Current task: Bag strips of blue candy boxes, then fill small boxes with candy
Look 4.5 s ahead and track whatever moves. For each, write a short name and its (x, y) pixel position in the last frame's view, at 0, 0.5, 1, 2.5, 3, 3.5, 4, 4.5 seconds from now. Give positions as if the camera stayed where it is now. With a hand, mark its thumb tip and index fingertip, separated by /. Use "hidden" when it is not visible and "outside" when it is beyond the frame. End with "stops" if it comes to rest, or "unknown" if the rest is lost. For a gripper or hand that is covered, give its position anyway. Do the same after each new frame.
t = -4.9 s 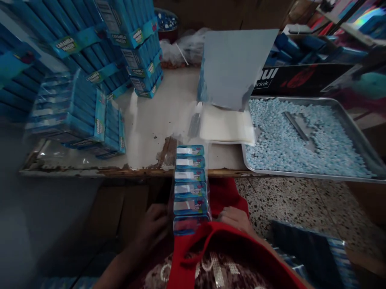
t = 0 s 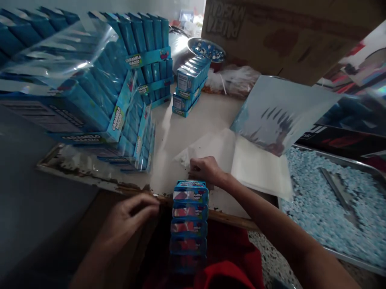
strip of blue candy boxes: (189, 225) (189, 225) (189, 225) (197, 221) (191, 222) (194, 220) (197, 232) (201, 241)
clear plastic bag: (205, 151) (195, 136) (191, 144) (195, 174) (190, 158) (191, 153) (196, 179) (205, 236)
left hand: (161, 208)/(163, 201) (180, 160)/(188, 149) (175, 158)/(175, 161) (173, 186)/(172, 183) (168, 201)/(166, 196) (177, 192)/(176, 188) (180, 221)/(181, 224) outside/(185, 286)
right hand: (191, 172)/(193, 172) (187, 155)/(187, 159) (209, 152)/(208, 156) (215, 195)/(210, 194) (214, 202)/(210, 198) (210, 187)/(207, 187) (220, 221)/(223, 233) outside

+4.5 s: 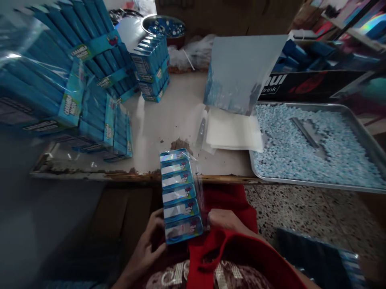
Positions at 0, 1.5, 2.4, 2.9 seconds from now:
strip of blue candy boxes: (180, 195) (182, 171) (177, 177) hidden
clear plastic bag: (182, 191) (183, 171) (178, 177) hidden
left hand: (170, 236)/(169, 227) (188, 220)/(163, 182) (158, 215)/(149, 172) unknown
right hand: (204, 229)/(215, 234) (198, 214)/(201, 177) (211, 187)/(203, 160) unknown

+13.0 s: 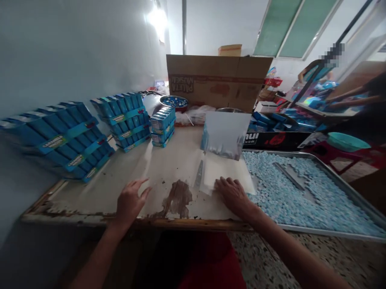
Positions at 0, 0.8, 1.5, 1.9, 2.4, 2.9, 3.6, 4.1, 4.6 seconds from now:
strip of blue candy boxes: (162, 120) (158, 149) (151, 203) (160, 219) (161, 220) (162, 223) (164, 228) stops
clear plastic bag: (220, 175) (192, 167) (198, 175) (211, 176) (213, 175) (161, 165) (162, 169) (163, 172) (165, 178)
right hand: (224, 192)/(218, 184) (195, 187)/(193, 187) (203, 186)/(202, 186) (199, 172)/(206, 179) (206, 167)/(210, 168) (166, 176)/(167, 175) (162, 186)/(167, 183) (174, 187)/(176, 190) (182, 201)/(182, 203)

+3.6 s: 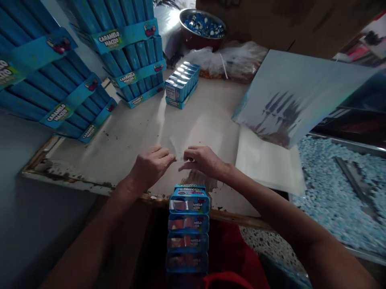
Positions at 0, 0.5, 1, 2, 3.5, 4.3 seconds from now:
strip of blue candy boxes: (188, 230) (188, 230) (188, 230) (188, 234) (188, 236) (205, 264)
clear plastic bag: (184, 144) (185, 149) (188, 158) (187, 154) (202, 159) (217, 189)
left hand: (175, 160)/(173, 163) (171, 171)/(174, 168) (174, 184)/(174, 186) (166, 198)/(169, 191) (175, 207)/(178, 211) (196, 228)/(192, 223)
right hand: (182, 167)/(188, 165) (198, 172)/(201, 175) (207, 188)/(208, 192) (214, 199)/(210, 204) (218, 208)/(216, 220) (235, 236)/(235, 245)

